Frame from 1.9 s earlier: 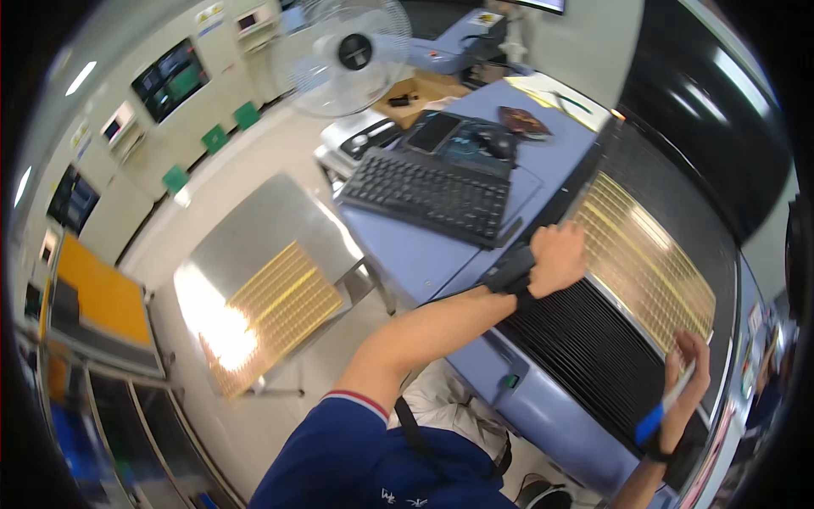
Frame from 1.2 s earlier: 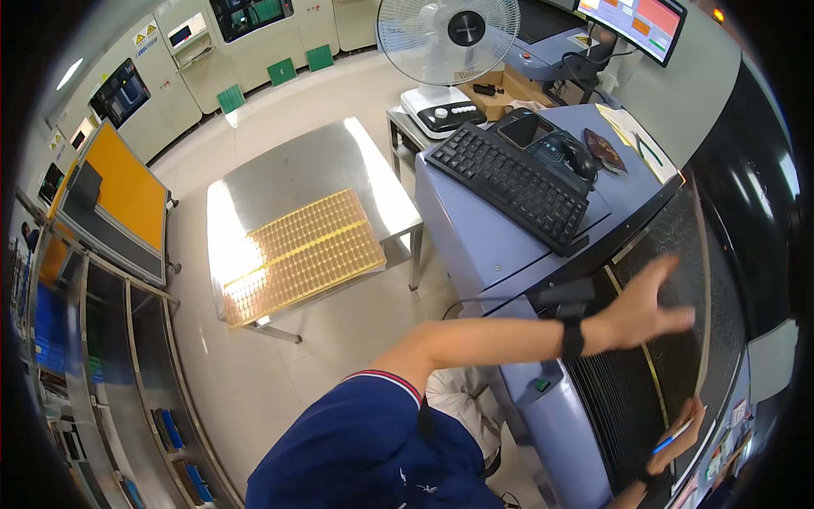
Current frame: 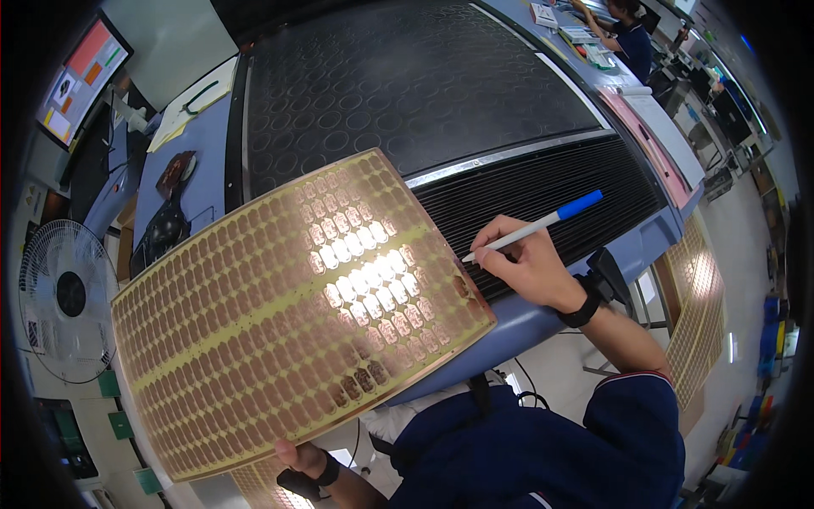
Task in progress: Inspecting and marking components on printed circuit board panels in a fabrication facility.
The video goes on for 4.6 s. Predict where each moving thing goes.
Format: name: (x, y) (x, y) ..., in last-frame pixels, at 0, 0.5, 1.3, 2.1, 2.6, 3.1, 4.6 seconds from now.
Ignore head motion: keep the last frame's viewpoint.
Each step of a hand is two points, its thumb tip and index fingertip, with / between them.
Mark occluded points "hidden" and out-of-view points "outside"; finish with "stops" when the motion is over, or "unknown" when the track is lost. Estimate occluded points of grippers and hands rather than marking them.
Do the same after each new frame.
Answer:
copper circuit board panel: (303, 309) (304, 306) (308, 302) (226, 365) outside (267, 486) hidden
copper circuit board panel: (694, 293) (694, 293) (694, 293) (694, 293) hidden hidden (699, 331)
white marker with blue cap: (532, 227) (528, 230) (539, 247) (590, 250) (584, 215) hidden (672, 332)
left hand: (273, 444)/(240, 419) (270, 448)/(238, 423) (266, 445)/(235, 422) (271, 458)/(234, 440) outside (320, 508)/(321, 505) (194, 364)/(192, 355)
right hand: (477, 255)/(476, 250) (476, 258)/(475, 255) (486, 277)/(486, 274) (542, 251)/(546, 248) (570, 214)/(561, 207) (543, 198)/(539, 204) (679, 332)/(682, 334)

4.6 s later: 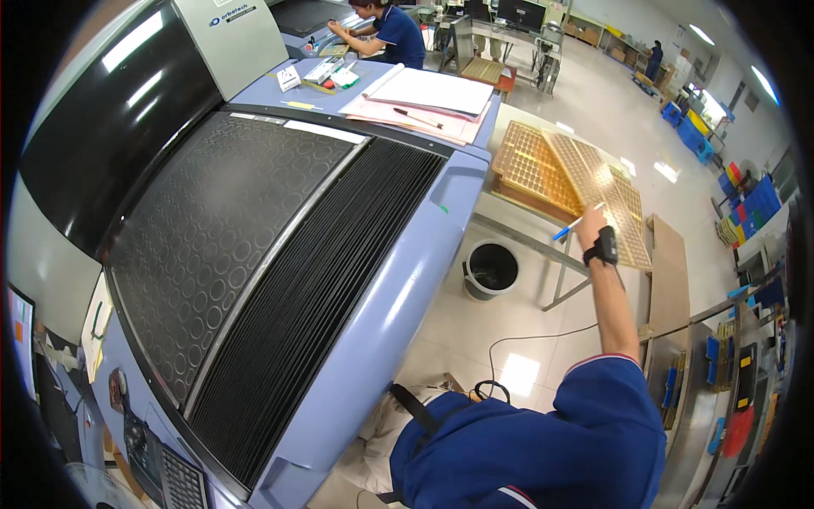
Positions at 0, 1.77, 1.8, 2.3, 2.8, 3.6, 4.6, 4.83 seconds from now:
copper circuit board panel: (603, 197) (164, 195) (164, 195) (170, 288) (192, 278) (176, 297) (130, 271) (130, 271)
white marker with blue cap: (576, 223) (326, 349) (328, 349) (301, 272) (244, 292) (262, 333) (263, 359) (277, 369)
left hand: outside outside outside outside outside outside (189, 386)/(183, 374) (246, 376)/(233, 363)
right hand: (582, 217)/(586, 215) (235, 323)/(227, 315) (236, 325)/(228, 316) (230, 284)/(221, 283) (232, 299)/(220, 275) (247, 346)/(230, 315) (250, 369)/(223, 359) (266, 379)/(239, 372)

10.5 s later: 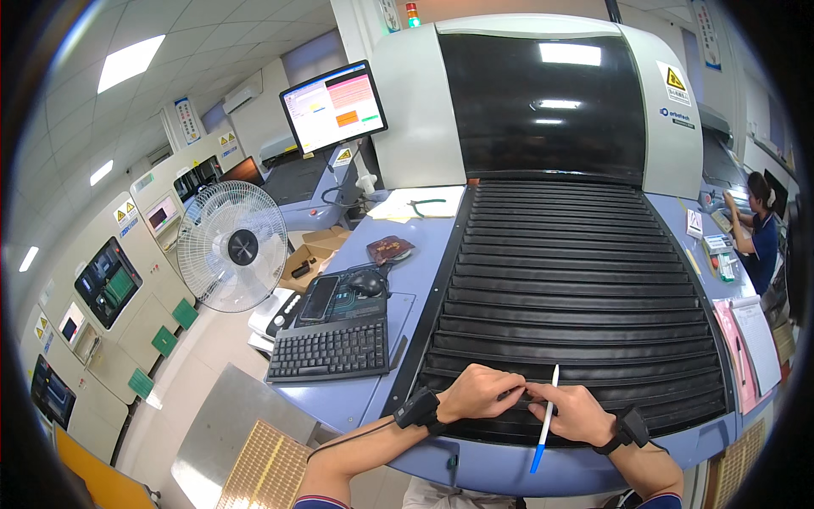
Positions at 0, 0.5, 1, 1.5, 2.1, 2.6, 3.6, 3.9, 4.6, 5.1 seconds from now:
copper circuit board panel: hidden (540, 189) (540, 189) (542, 292) (624, 224) (547, 298) (578, 306) (575, 305) (520, 222) hidden
white marker with blue cap: (546, 419) (567, 391) (619, 338) (615, 343) (702, 232) (631, 350) (578, 378) (576, 379) (587, 420) (579, 421)
left hand: (519, 389)/(520, 385) (512, 377)/(510, 374) (467, 327)/(457, 310) (488, 330)/(476, 314) (526, 334)/(509, 300) (504, 349)/(491, 332) (309, 369)/(292, 359) (278, 326)/(271, 314) (547, 394)/(548, 386) (541, 397)/(546, 388)
right hand: (532, 411)/(528, 387) (558, 376)/(555, 359) (610, 319)/(612, 307) (601, 335)/(608, 312) (665, 253)/(668, 244) (609, 328)/(610, 323) (568, 365)/(585, 351) (565, 369)/(580, 351) (568, 417)/(556, 386) (557, 423)/(552, 392)

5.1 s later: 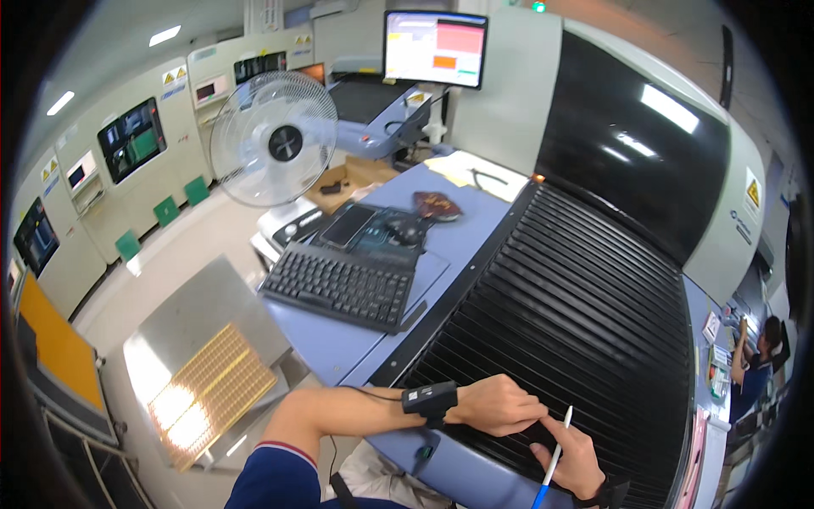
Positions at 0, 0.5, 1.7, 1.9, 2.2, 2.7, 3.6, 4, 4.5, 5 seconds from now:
white marker with blue cap: (553, 458) (555, 448) (560, 451) (561, 452) (560, 454) (560, 455) (561, 454) (559, 454) (559, 454) (580, 446)
left hand: (532, 420)/(541, 413) (529, 420)/(533, 413) (537, 416)/(532, 411) (538, 416)/(532, 410) (538, 416)/(532, 410) (539, 415)/(534, 409) (538, 415)/(532, 410) (539, 417)/(531, 409) (537, 416)/(531, 409) (541, 404)/(535, 396)

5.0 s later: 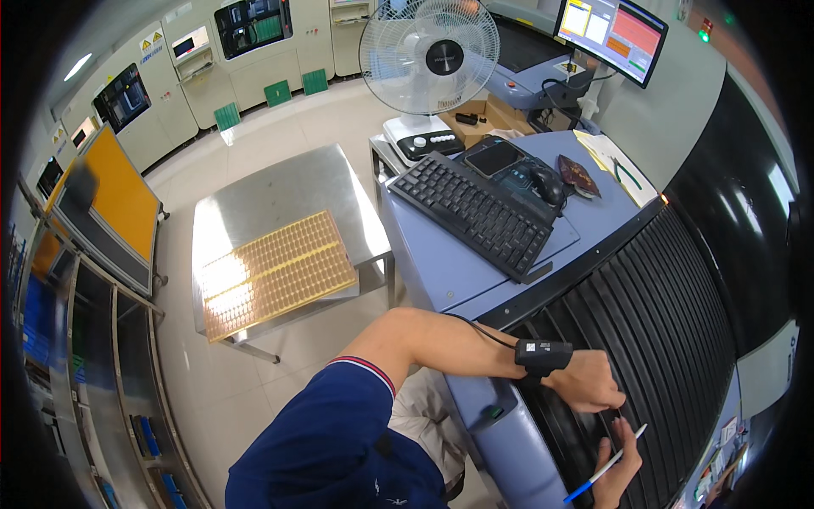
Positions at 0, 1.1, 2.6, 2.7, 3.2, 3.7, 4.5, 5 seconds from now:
copper circuit board panel: hidden (664, 326) (528, 351) (527, 352) (513, 343) (517, 348) (531, 361) (453, 255)
white marker with blue cap: (607, 466) (647, 461) (604, 506) (604, 501) (604, 501) (602, 501) (605, 507) outside
left hand: (601, 409)/(601, 399) (611, 314)/(619, 283) (410, 314)/(411, 273) (402, 309)/(403, 266) (381, 278)/(397, 253) (388, 285)/(393, 252) (407, 300)/(406, 259) (258, 290)/(265, 257)
right hand: (607, 440)/(622, 420) (662, 428)/(671, 418) (594, 476)/(591, 472) (589, 474)/(588, 473) (593, 473)/(590, 475) (591, 473)/(588, 474) (591, 476)/(589, 478) (607, 502)/(603, 501)

